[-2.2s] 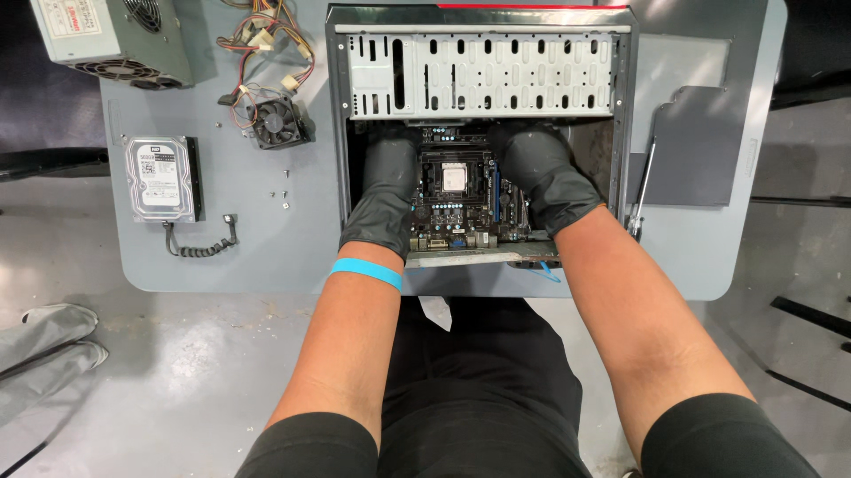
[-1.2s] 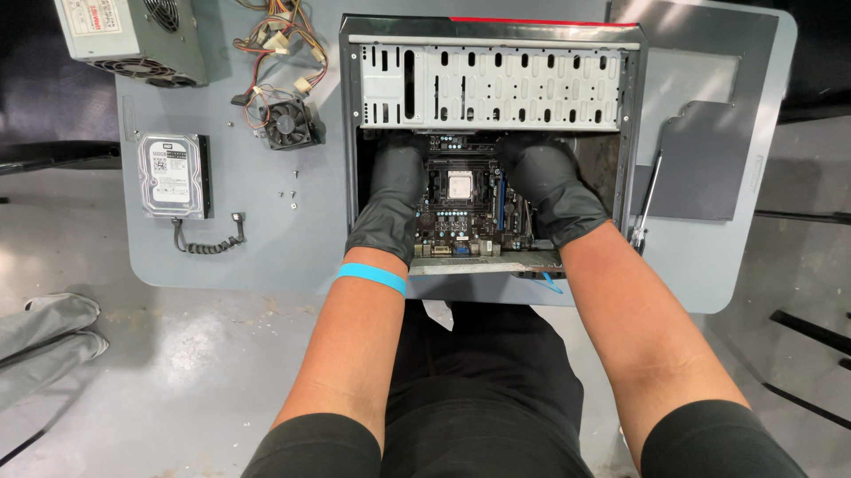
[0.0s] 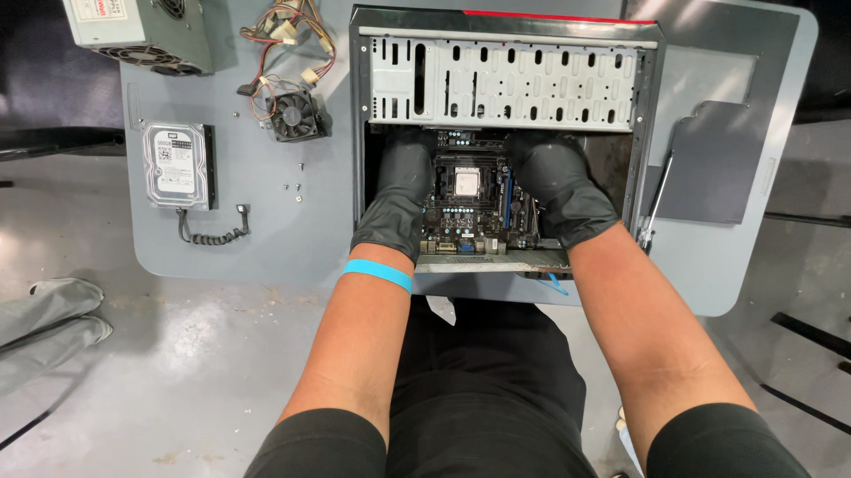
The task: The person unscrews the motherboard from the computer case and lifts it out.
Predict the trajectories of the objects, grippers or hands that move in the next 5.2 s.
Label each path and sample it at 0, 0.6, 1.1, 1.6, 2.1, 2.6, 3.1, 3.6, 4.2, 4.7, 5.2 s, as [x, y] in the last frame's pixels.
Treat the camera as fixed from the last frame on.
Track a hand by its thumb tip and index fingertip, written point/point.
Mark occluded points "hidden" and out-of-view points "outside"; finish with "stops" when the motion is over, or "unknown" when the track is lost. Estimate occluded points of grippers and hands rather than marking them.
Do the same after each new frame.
left hand: [437, 162]/[438, 151] [433, 164]/[441, 152] [440, 163]/[444, 153] [434, 160]/[444, 152] [435, 159]/[443, 152] [436, 159]/[446, 153] [430, 157]/[438, 156] [429, 162]/[436, 162] [434, 169]/[438, 160] [433, 171]/[433, 165] [431, 180]/[429, 182]
right hand: [512, 162]/[515, 157] [509, 159]/[511, 155] [510, 161]/[518, 165] [507, 161]/[517, 167] [508, 163]/[510, 160] [494, 172]/[498, 158] [498, 169]/[496, 164] [498, 174]/[487, 164] [505, 160]/[509, 154] [506, 163]/[508, 156] [505, 172]/[503, 165]

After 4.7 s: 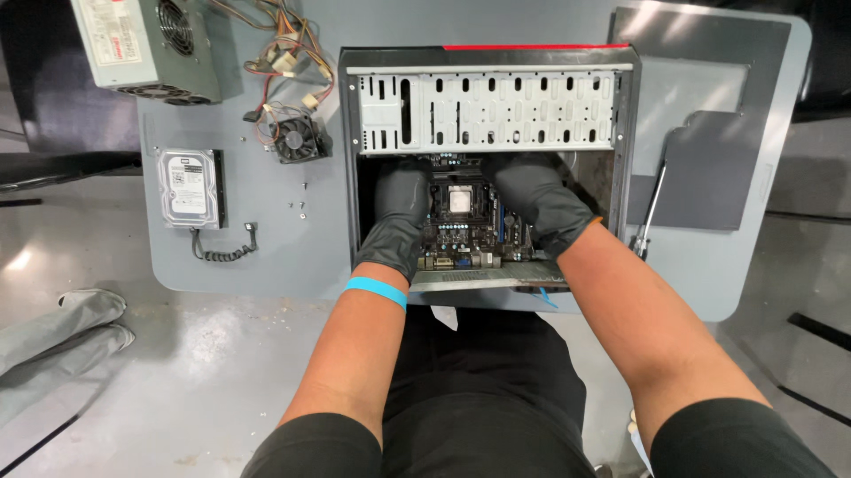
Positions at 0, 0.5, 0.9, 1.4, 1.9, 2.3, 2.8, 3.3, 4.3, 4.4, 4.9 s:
left hand: [427, 189]/[427, 183] [426, 198]/[423, 200] [429, 197]/[423, 199] [430, 211]/[418, 207] [447, 230]/[414, 197] [448, 236]/[431, 205] [445, 234]/[430, 212] [425, 194]/[426, 196] [426, 203]/[423, 205] [432, 194]/[428, 201] [444, 219]/[425, 193]
right hand: [496, 181]/[498, 174] [497, 188]/[494, 182] [482, 174]/[482, 164] [489, 183]/[500, 174] [503, 221]/[505, 196] [497, 208]/[495, 177] [489, 205]/[485, 183] [498, 192]/[500, 185] [489, 203]/[497, 200] [498, 184]/[502, 172] [489, 198]/[493, 184]

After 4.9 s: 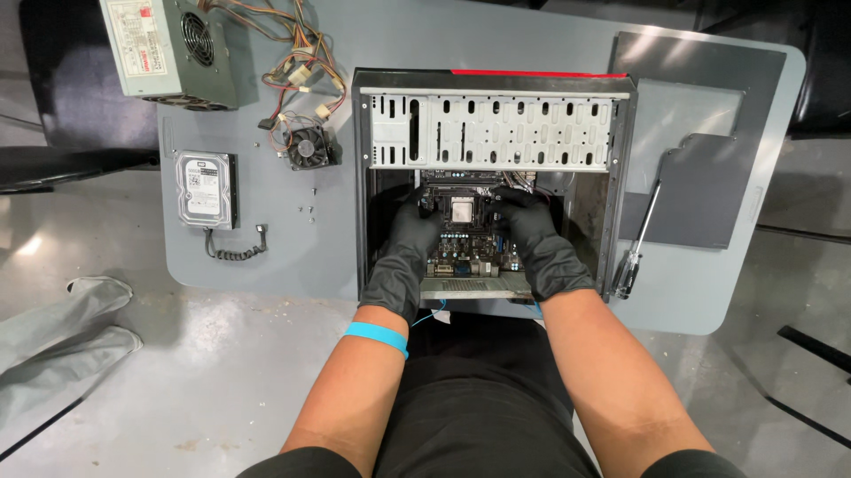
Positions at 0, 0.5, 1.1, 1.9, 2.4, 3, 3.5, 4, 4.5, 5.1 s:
left hand: [449, 229]/[431, 203] [451, 217]/[429, 183] [455, 221]/[437, 199] [459, 230]/[431, 208] [379, 258]/[317, 221] [370, 257]/[363, 215] [380, 254]/[361, 219] [380, 255]/[364, 223] [242, 209]/[192, 203] [240, 216]/[162, 183]
right hand: [492, 210]/[497, 197] [496, 207]/[499, 194] [495, 204]/[499, 187] [492, 218]/[498, 195] [599, 256]/[652, 229] [586, 258]/[599, 246] [592, 260]/[600, 264] [591, 257]/[600, 260] [598, 261]/[610, 267] [606, 266]/[612, 270]

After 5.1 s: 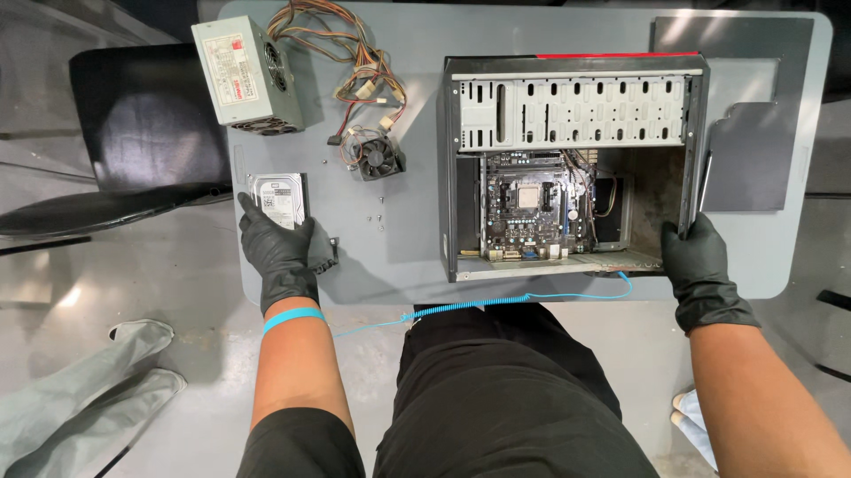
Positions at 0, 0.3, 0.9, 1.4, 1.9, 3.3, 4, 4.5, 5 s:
hard drive with coiled cable: [278, 203] [278, 202] [253, 248] [495, 254] [618, 203] [611, 228] [600, 233] [584, 231] [580, 194]
left hand: [310, 224]/[239, 200] [309, 225]/[238, 200] [278, 288]/[249, 242] [535, 338]/[486, 249] [635, 243]/[583, 178] [666, 235]/[621, 190] [639, 186]/[625, 191] [596, 193]/[578, 186] [576, 181]/[564, 173]
right hand: [673, 230]/[677, 234] [673, 230]/[677, 232] [656, 229]/[671, 222] [630, 290]/[631, 241] [655, 209]/[640, 192] [638, 262]/[626, 221] [621, 264]/[597, 245] [609, 260]/[602, 249] [593, 215]/[593, 210]

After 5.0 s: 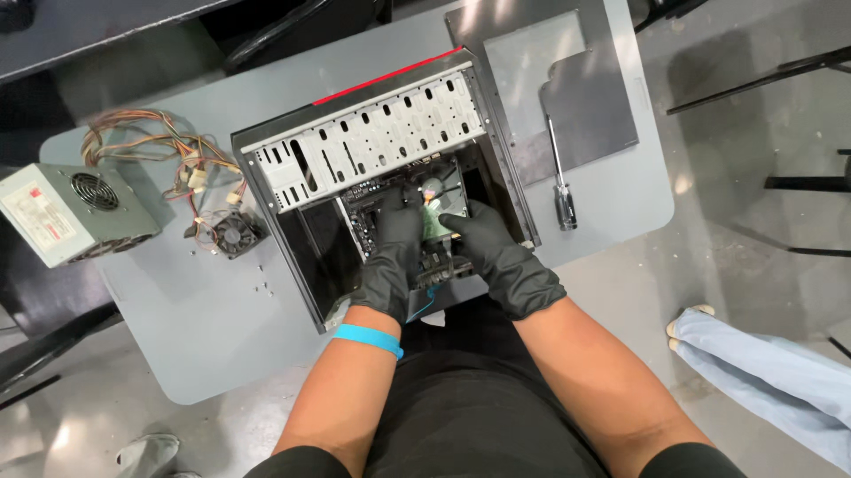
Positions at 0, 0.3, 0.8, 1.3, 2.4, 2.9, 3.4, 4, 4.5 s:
hard drive with coiled cable: [439, 200] [455, 178] [465, 163] [465, 167] [465, 161] stops
left hand: [418, 195]/[412, 188] [459, 187]/[445, 185] [445, 157]/[428, 127] [416, 103]/[403, 75] [412, 107]/[402, 84] stops
right hand: [440, 223]/[446, 215] [446, 196]/[459, 192] [464, 179]/[473, 172] [471, 192]/[475, 178] [460, 178]/[467, 165] [452, 157]/[460, 133] stops

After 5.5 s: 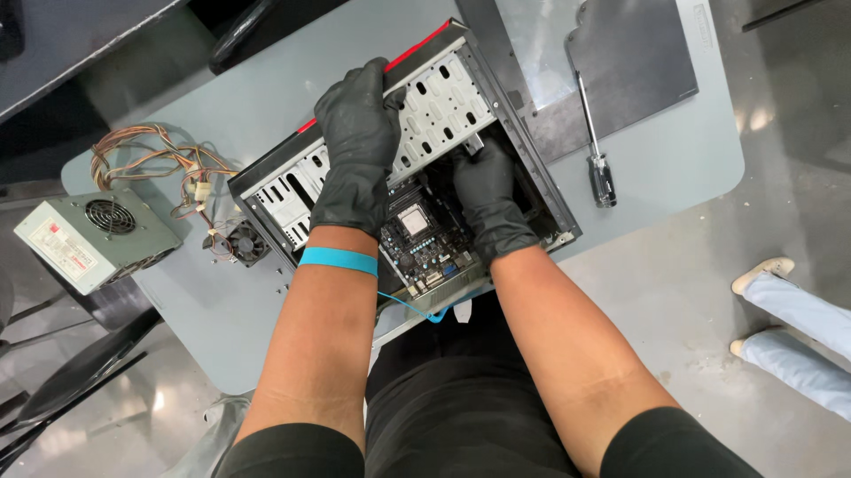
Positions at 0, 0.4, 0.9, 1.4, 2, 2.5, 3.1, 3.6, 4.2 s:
hard drive with coiled cable: [472, 145] [472, 138] [472, 148] [470, 155] [470, 145] [475, 143] [472, 157] [463, 174] [463, 155]
right hand: [452, 153]/[462, 156] [451, 144]/[458, 138] [459, 163]/[471, 143] [459, 181]/[470, 179] [456, 160]/[471, 157] [464, 160]/[475, 147] [462, 175]/[474, 172] [461, 190]/[462, 178] [449, 166]/[470, 174]

